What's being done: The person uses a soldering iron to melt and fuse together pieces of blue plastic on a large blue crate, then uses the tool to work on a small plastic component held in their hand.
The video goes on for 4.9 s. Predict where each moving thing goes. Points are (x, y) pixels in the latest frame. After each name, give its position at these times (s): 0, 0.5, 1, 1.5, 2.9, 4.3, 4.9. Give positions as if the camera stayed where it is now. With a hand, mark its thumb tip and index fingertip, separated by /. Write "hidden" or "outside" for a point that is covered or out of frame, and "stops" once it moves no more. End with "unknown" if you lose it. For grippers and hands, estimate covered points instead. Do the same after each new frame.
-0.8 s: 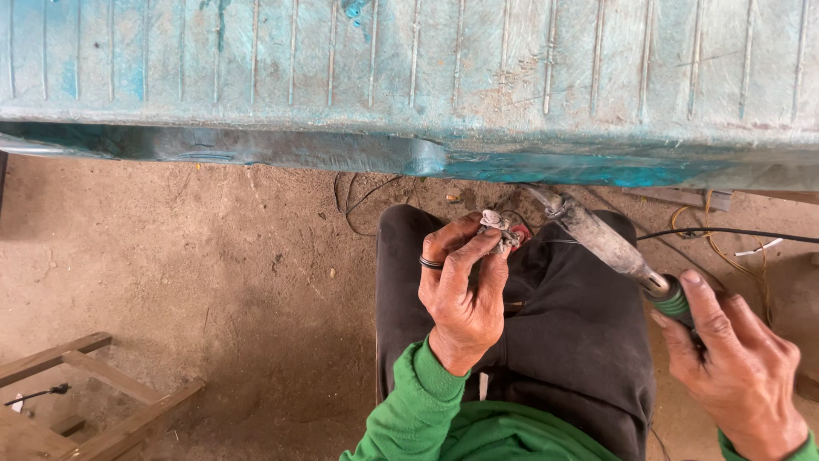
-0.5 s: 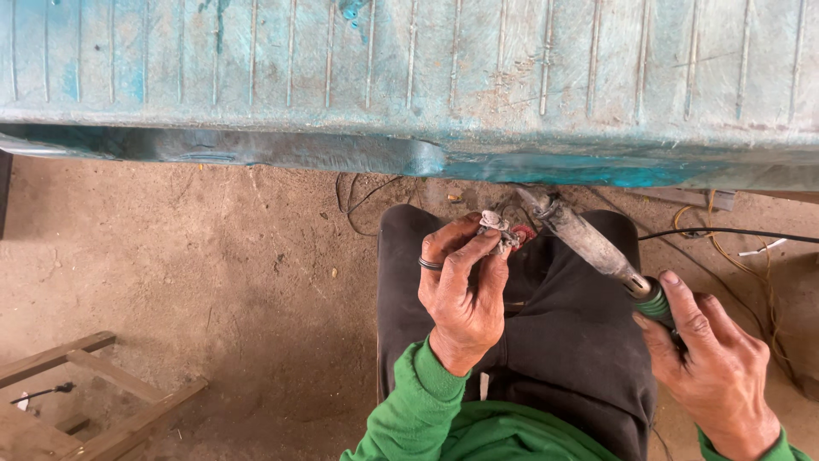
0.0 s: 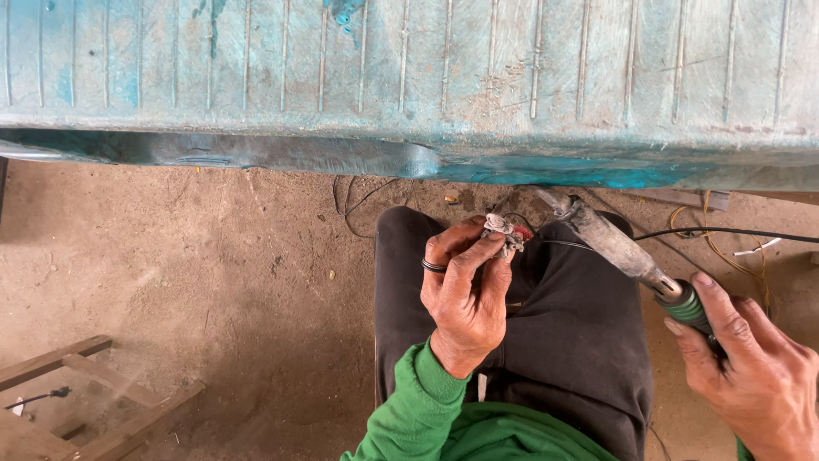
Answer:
soldering iron with green handle: (630, 259) (630, 254) (606, 264) (616, 265) (601, 259) (635, 259) (612, 271)
small crumpled gray rag: (503, 230) (512, 228) (510, 220) (506, 218) (477, 223) (486, 223) (491, 214)
left hand: (504, 249)/(498, 237) (519, 251)/(510, 234) (520, 243)/(509, 229) (513, 238)/(502, 224) (484, 243)/(473, 228) (494, 245)/(482, 228) (499, 236)/(487, 220)
right hand: (676, 323)/(703, 276) (663, 318)/(699, 277) (643, 343)/(664, 290) (646, 337)/(674, 283) (647, 332)/(673, 280) (694, 324)/(717, 279) (660, 341)/(686, 290)

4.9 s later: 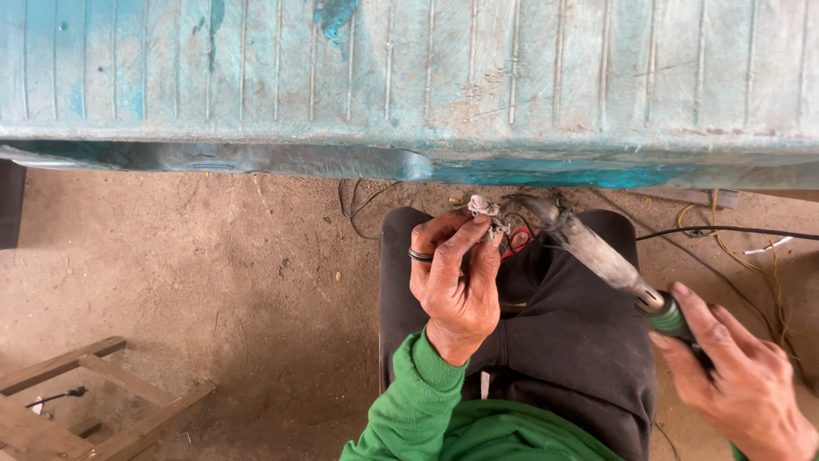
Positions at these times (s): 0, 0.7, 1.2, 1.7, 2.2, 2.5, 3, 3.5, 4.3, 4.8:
soldering iron with green handle: (614, 269) (602, 257) (667, 276) (689, 311) (593, 301) (583, 262) (661, 269) (687, 252) outside outside
small crumpled gray rag: (488, 213) (473, 204) (505, 183) (510, 168) (511, 189) (499, 209) (588, 215) (618, 193) hidden hidden
left hand: (495, 234)/(483, 219) (485, 223)/(468, 208) (522, 195)/(511, 177) (523, 164)/(528, 163) (519, 214)/(516, 207) (502, 227)/(493, 216) (591, 235)/(581, 222) (624, 226)/(611, 208) unknown
right hand: (663, 339)/(689, 287) (650, 338)/(669, 272) (701, 345)/(736, 303) (697, 384)/(720, 343) (618, 370)/(629, 325) (609, 339)/(635, 293) (685, 356)/(728, 304) (708, 347)/(749, 296) outside outside

